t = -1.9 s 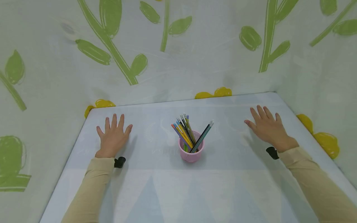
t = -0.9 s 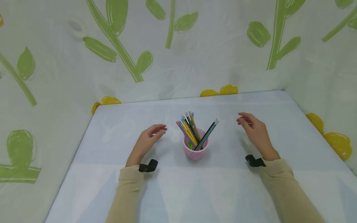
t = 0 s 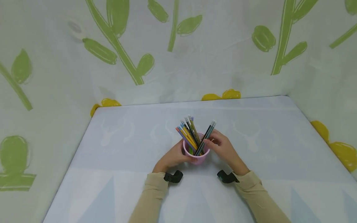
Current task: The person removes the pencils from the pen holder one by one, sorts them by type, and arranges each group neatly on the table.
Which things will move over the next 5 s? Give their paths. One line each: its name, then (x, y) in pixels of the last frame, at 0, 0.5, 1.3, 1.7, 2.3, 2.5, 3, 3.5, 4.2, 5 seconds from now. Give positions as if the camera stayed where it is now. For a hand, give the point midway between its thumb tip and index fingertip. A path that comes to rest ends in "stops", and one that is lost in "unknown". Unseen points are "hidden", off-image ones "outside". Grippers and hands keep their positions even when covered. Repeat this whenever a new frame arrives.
teal striped pencil: (206, 139) (215, 133) (229, 134) (224, 136) (218, 138) (218, 139) (218, 142) stops
right hand: (203, 140) (213, 132) (228, 124) (221, 128) (216, 133) (216, 133) (216, 135) (216, 134) (221, 131) (219, 133)

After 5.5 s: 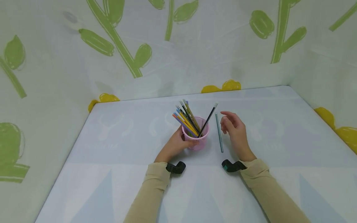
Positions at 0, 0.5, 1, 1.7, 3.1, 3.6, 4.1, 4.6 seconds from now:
purple pencil with pink eraser: (184, 125) (184, 125) (184, 125) (185, 126) (177, 121) (168, 122) (164, 126) (170, 130)
left hand: (194, 133) (193, 131) (192, 134) (181, 124) (170, 116) (157, 115) (156, 116) (167, 119)
right hand: (221, 115) (206, 121) (196, 131) stops

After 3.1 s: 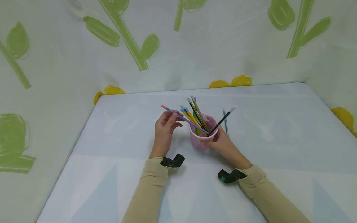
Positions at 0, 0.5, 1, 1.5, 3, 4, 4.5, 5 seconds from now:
purple pencil with pink eraser: (185, 119) (175, 119) (170, 123) (177, 127) (169, 131) (182, 137) stops
left hand: (177, 113) (163, 111) (162, 112) (173, 115) (166, 122) (169, 120) (169, 119) (176, 118)

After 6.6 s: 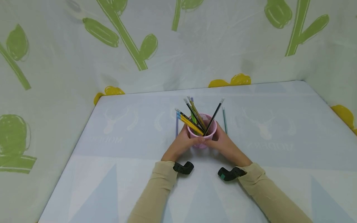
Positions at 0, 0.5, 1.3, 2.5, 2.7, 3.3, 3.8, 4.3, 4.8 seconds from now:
black striped pencil: (214, 117) (214, 117) (216, 118) (239, 115) (240, 115) (240, 123) (236, 125) (236, 128) (236, 130)
right hand: (202, 129) (210, 121) (211, 122) (238, 108) (238, 108) (236, 115) (231, 120) stops

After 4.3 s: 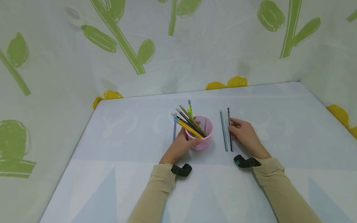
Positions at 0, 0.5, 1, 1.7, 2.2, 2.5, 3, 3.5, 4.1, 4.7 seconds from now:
yellow pencil with blue eraser: (189, 128) (189, 128) (189, 128) (189, 128) (189, 128) (189, 128) (189, 128) (190, 128) (191, 127) (177, 122)
left hand: (197, 129) (197, 128) (197, 128) (197, 128) (197, 128) (196, 128) (194, 126) (192, 124) (186, 122) (166, 116)
right hand: (229, 123) (230, 123) (230, 120) (228, 116) (214, 120) (208, 123) (205, 129) stops

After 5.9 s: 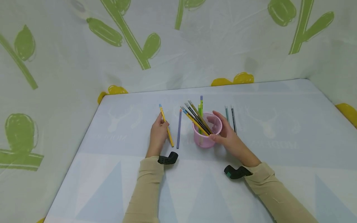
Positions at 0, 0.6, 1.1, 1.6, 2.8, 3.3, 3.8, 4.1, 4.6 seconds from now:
yellow pencil with blue eraser: (167, 126) (171, 127) (172, 129) stops
left hand: (163, 116) (171, 121) (171, 123) (170, 120) (187, 117) (195, 119) stops

